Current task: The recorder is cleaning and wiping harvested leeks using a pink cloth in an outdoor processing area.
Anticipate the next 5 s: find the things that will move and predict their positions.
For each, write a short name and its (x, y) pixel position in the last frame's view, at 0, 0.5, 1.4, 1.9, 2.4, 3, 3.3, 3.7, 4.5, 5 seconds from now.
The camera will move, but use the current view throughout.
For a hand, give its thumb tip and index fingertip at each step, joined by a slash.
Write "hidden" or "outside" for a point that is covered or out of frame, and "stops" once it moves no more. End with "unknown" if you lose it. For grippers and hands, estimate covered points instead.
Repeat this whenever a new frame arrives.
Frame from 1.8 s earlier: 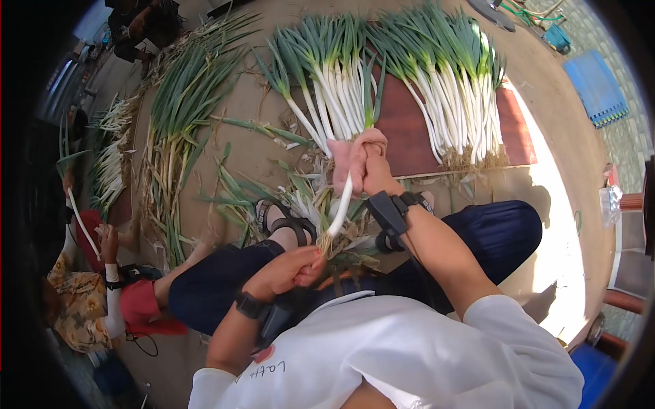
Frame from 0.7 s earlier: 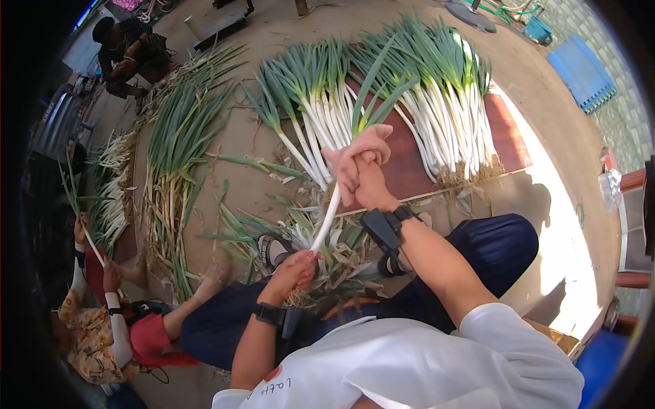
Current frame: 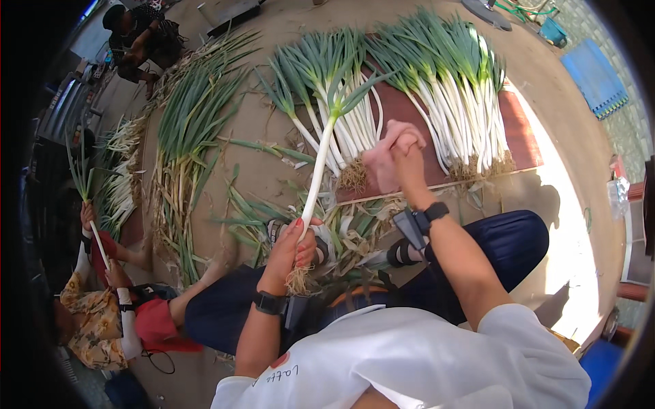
pink cloth: (392, 151) (417, 141) stops
thick leek with roots: (325, 141) (329, 126) (351, 129) (366, 128) outside (496, 89) (474, 110) hidden hidden hidden
left hand: (299, 220)/(318, 223) (338, 194)/(341, 190) (349, 197)/(360, 197) (359, 139)/(370, 138) (344, 164)/(357, 162) (341, 199)/(350, 198) (326, 215)/(332, 215) (310, 208)/(318, 206) (225, 190)/(230, 191) (196, 218)/(208, 202)
right hand: (393, 146)/(396, 138) (391, 161)/(391, 160) (389, 181)/(383, 181) (417, 167)/(401, 164) unknown

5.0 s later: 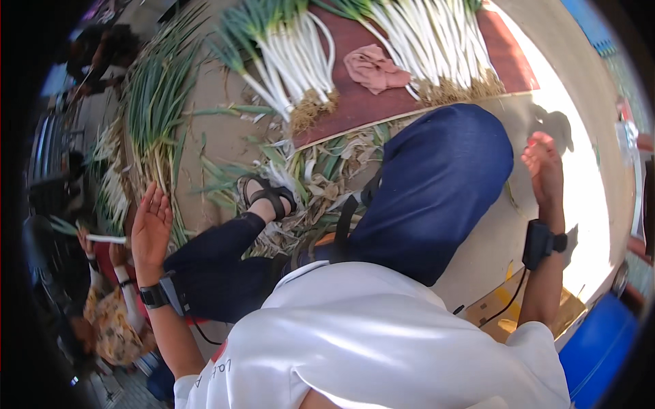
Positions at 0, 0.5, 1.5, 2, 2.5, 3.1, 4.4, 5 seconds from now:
thin curved leek: (322, 27) (322, 27) (322, 27) (302, 24) (297, 52) (354, 17) (460, 25) hidden
left hand: (143, 202)/(154, 183) (50, 232)/(44, 202) (183, 93)/(191, 81) (259, 89)/(274, 81) (320, 106)/(337, 109) (337, 70)/(360, 74) (285, 124)/(296, 123) (271, 120)/(274, 119)

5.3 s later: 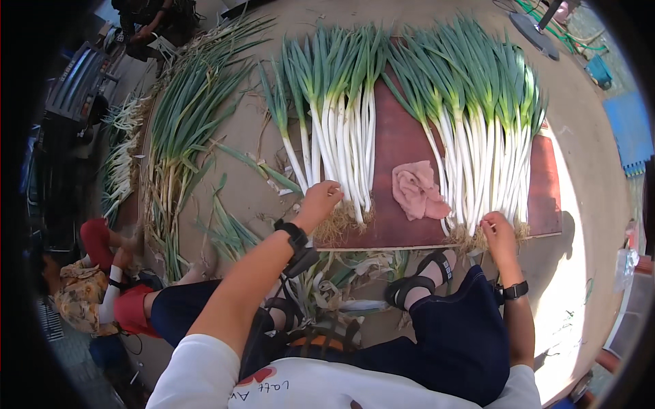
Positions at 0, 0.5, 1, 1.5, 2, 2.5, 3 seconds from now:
pink cloth: (419, 190) (415, 187) (322, 207) (338, 237) (338, 165) (304, 228) (308, 237)
long leek with forked leaves: (320, 136) (342, 132) (338, 190) (333, 263) (317, 239) (299, 260) (299, 269)
left hand: (342, 194)/(339, 189) (332, 198)/(331, 203) (339, 284)/(336, 274) (339, 346)/(336, 316) (264, 366)/(267, 359) (254, 368)/(251, 364) (260, 369)/(258, 362)
right hand: (484, 225)/(486, 221) (413, 200)/(409, 187) (349, 216)/(343, 220) (345, 233)/(342, 251) (342, 162)/(337, 158) (316, 221)/(309, 215) (321, 236)/(315, 240)

